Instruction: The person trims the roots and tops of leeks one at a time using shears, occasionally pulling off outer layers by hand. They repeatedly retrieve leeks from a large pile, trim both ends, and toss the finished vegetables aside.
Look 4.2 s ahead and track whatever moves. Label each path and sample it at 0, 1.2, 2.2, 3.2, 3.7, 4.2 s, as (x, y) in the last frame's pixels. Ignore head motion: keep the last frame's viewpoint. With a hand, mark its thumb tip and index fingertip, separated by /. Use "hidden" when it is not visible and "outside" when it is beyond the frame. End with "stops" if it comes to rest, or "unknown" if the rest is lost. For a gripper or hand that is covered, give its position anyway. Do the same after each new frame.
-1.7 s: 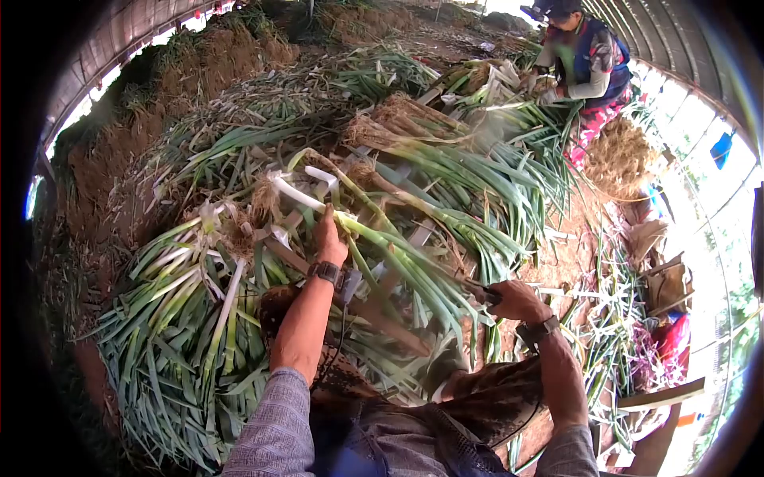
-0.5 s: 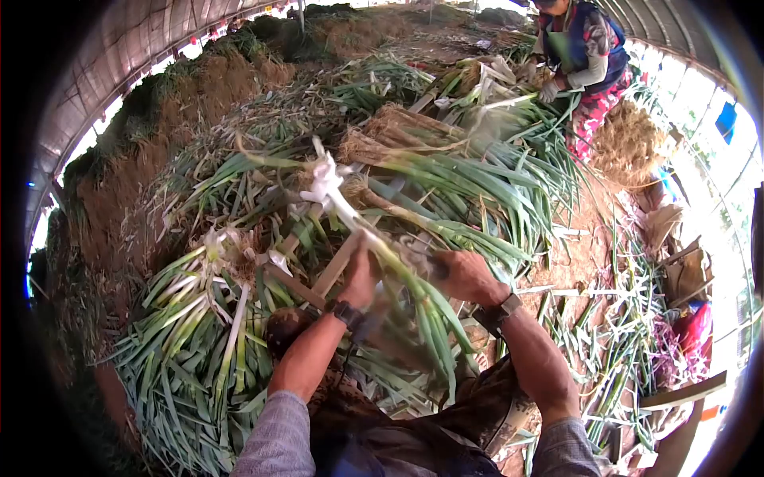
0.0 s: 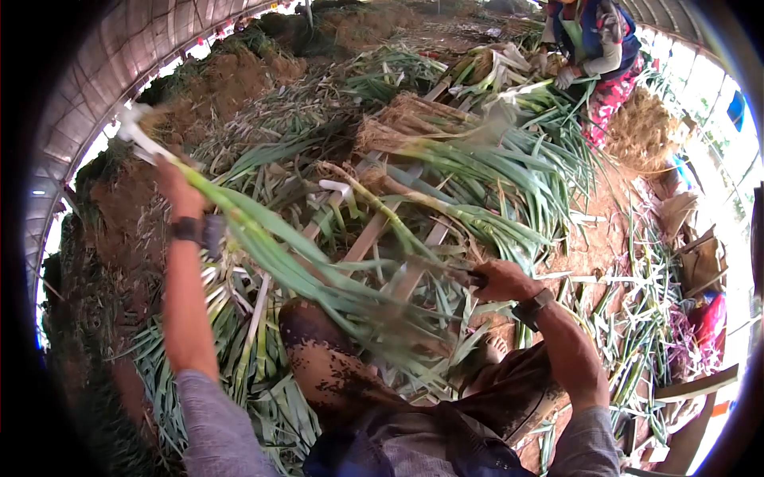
black-handled metal trimming tool: (463, 275) (509, 269) (488, 292) (451, 261) (444, 261) (477, 286)
leek with white stalk and long leaves: (233, 209) (246, 301) stops
leek with bushy roots: (451, 212) (461, 211) (428, 262) (415, 254) (405, 259) (412, 267)
left hand: (161, 154)/(179, 148) (430, 192)/(432, 198) (405, 229)/(402, 232) (393, 232)/(415, 242) (384, 247)/(389, 247) (389, 241)/(387, 250)
right hand: (475, 290)/(476, 277) (512, 281)/(517, 278) (501, 299)/(505, 294) (459, 269)/(464, 263) (448, 271)/(454, 263) (490, 299)/(490, 288)

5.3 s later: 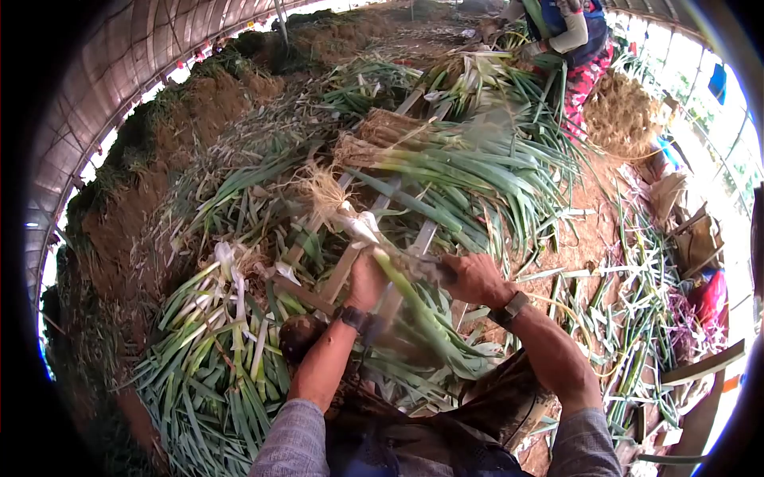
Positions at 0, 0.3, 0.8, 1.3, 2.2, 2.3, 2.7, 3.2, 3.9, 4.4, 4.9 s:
black-handled metal trimming tool: (431, 270) (431, 272) (421, 271) (454, 300) (464, 286) (464, 288) (469, 299) (468, 286) (462, 294) (477, 286) (495, 287)
leek with bushy roots: (398, 278) (395, 294) (396, 301) (389, 289) (203, 266) (209, 273) (237, 301) stops
thin yellow-green leek: (367, 229) (367, 229) (367, 229) (367, 229) (367, 229) (367, 229) (357, 213) (358, 208) (352, 237) (223, 142) hidden
left hand: (372, 241)/(389, 245) (343, 238)/(378, 251) (347, 236)/(375, 257) (355, 256)/(367, 261) (206, 221)/(200, 225) (257, 217)/(258, 227) (360, 207)/(352, 219) (355, 208)/(362, 209) (343, 219)/(342, 221) (207, 152)/(208, 165) (397, 177)/(389, 174)
right hand: (442, 270)/(445, 264) (441, 276)/(444, 269) (434, 277)/(434, 270) (467, 309)/(471, 300) (479, 305)/(485, 296) (477, 304)/(484, 297) (480, 310)/(489, 304) (482, 294)/(484, 290) (474, 303)/(479, 298) (484, 297)/(491, 290) (501, 301)/(507, 292)

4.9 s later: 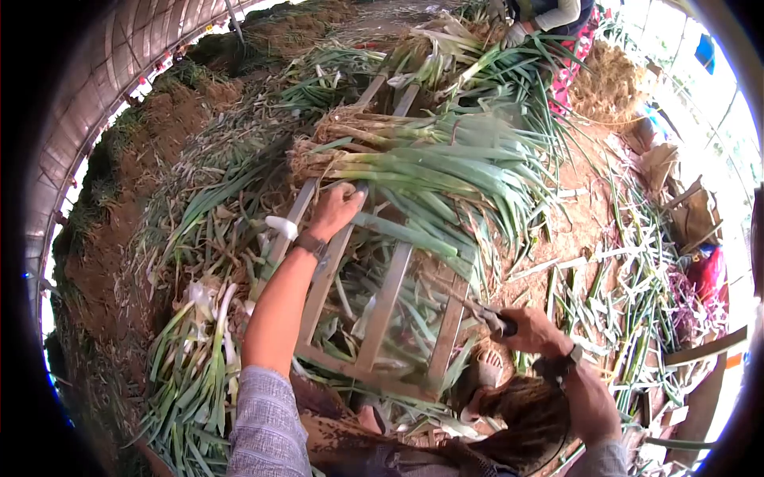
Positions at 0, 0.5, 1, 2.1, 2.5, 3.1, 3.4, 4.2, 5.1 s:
black-handled metal trimming tool: (487, 317) (476, 325) (459, 342) (464, 341) (377, 331) (453, 332) (437, 341) (400, 333) (447, 375)
bundle of untrimmed leeks: (408, 168) (413, 171) (396, 244) (375, 297) stops
thick leek with broad leaves: hidden hidden (373, 263) (342, 350) (342, 350) (356, 331) (357, 324) (377, 345) (355, 334)
left hand: (360, 192)/(351, 187) (400, 160)/(387, 159) (382, 217)/(378, 208) (402, 363)/(397, 340) (310, 295)/(332, 299) (319, 304)/(320, 302) (323, 300)/(329, 297) (335, 314)/(358, 309) (329, 306)/(331, 301)
right hand: (495, 335)/(502, 321) (493, 334)/(489, 315) (480, 352)/(469, 324) (470, 349)/(477, 339) (409, 368)/(410, 330) (470, 349)/(471, 335) (455, 349)/(456, 339) (416, 341)/(418, 326) (464, 377)/(463, 368)

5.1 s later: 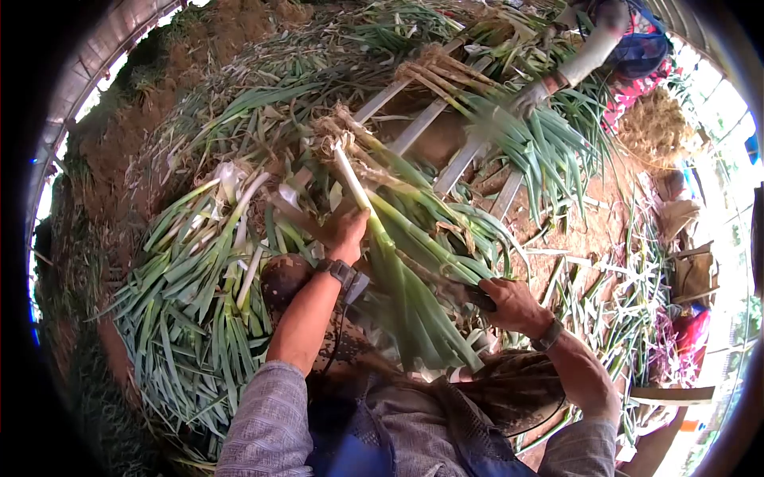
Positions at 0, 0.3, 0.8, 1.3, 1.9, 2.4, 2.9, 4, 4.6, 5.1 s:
black-handled metal trimming tool: (467, 293) (464, 286) (472, 287) (458, 286) (450, 276) (452, 284) (446, 273) (439, 273) (445, 259) (425, 238)
thick leek with broad leaves: (382, 241) (382, 238) (381, 240) (376, 241) (382, 239) (364, 244) (364, 243) (370, 256) (375, 270) (378, 260)
left hand: (369, 204)/(369, 203) (388, 220)/(376, 222) (403, 260)/(381, 237) (356, 228)/(356, 215) (377, 241)/(377, 234) (340, 212)/(343, 206) (362, 216)/(352, 214) (354, 209)/(360, 210) (347, 208)/(374, 228) (358, 215)/(376, 218)
right hand: (482, 300)/(484, 290) (482, 296)/(483, 286) (488, 296)/(491, 290) (475, 298)/(477, 288) (465, 288)/(470, 279) (469, 296)/(470, 285) (460, 286)/(465, 276) (452, 287)/(460, 271) (459, 272)/(464, 258) (440, 256)/(443, 240)

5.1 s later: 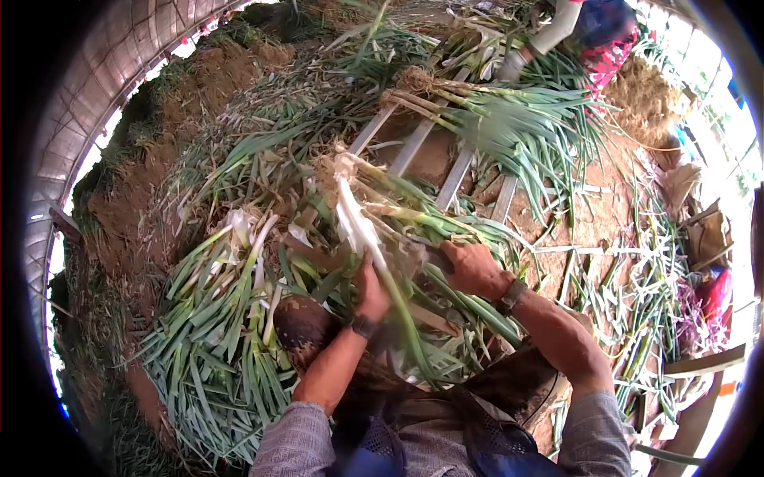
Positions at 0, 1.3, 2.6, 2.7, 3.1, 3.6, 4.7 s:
black-handled metal trimming tool: (427, 255) (427, 258) (480, 286) (473, 276) (508, 296) (467, 274) (443, 255)
thick leek with broad leaves: (389, 283) (387, 294) (398, 295) (396, 293) (402, 299) (400, 290) (373, 283)
slender leek with green leaves: (407, 245) (407, 245) (407, 245) (419, 271) (424, 275) (429, 273) (397, 277)
left hand: (364, 244)/(381, 244) (380, 249)/(380, 251) (391, 250)/(391, 251) (393, 250)/(392, 251) (395, 251)/(397, 253) (399, 251)/(404, 253) (344, 235)/(355, 231)
right hand: (444, 270)/(445, 255) (449, 266)/(446, 255) (502, 291)/(498, 285) (498, 286)/(495, 279) (527, 310)/(525, 297) (492, 280)/(489, 275) (455, 262)/(451, 255)

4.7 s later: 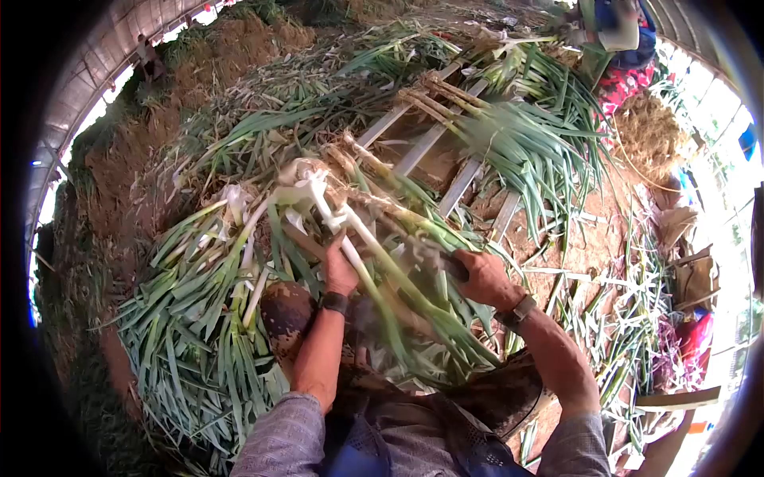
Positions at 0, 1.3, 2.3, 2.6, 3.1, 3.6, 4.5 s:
black-handled metal trimming tool: (442, 261) (412, 264) (411, 265) (412, 252) (414, 253) (415, 254) (398, 246)
slender leek with green leaves: (400, 278) (371, 281) (364, 282) (371, 277) stops
left hand: (343, 227)/(355, 225) (335, 232)/(351, 239) (334, 238)/(331, 238) (350, 239)/(355, 236) (343, 240)/(354, 239) (346, 241)/(356, 238) (361, 247)/(355, 241)
right hand: (452, 270)/(449, 262) (425, 273)/(432, 258) (423, 275)/(426, 264) (427, 265)/(426, 248) (423, 258)/(429, 244) (428, 264)/(427, 246) (410, 258)/(415, 241)

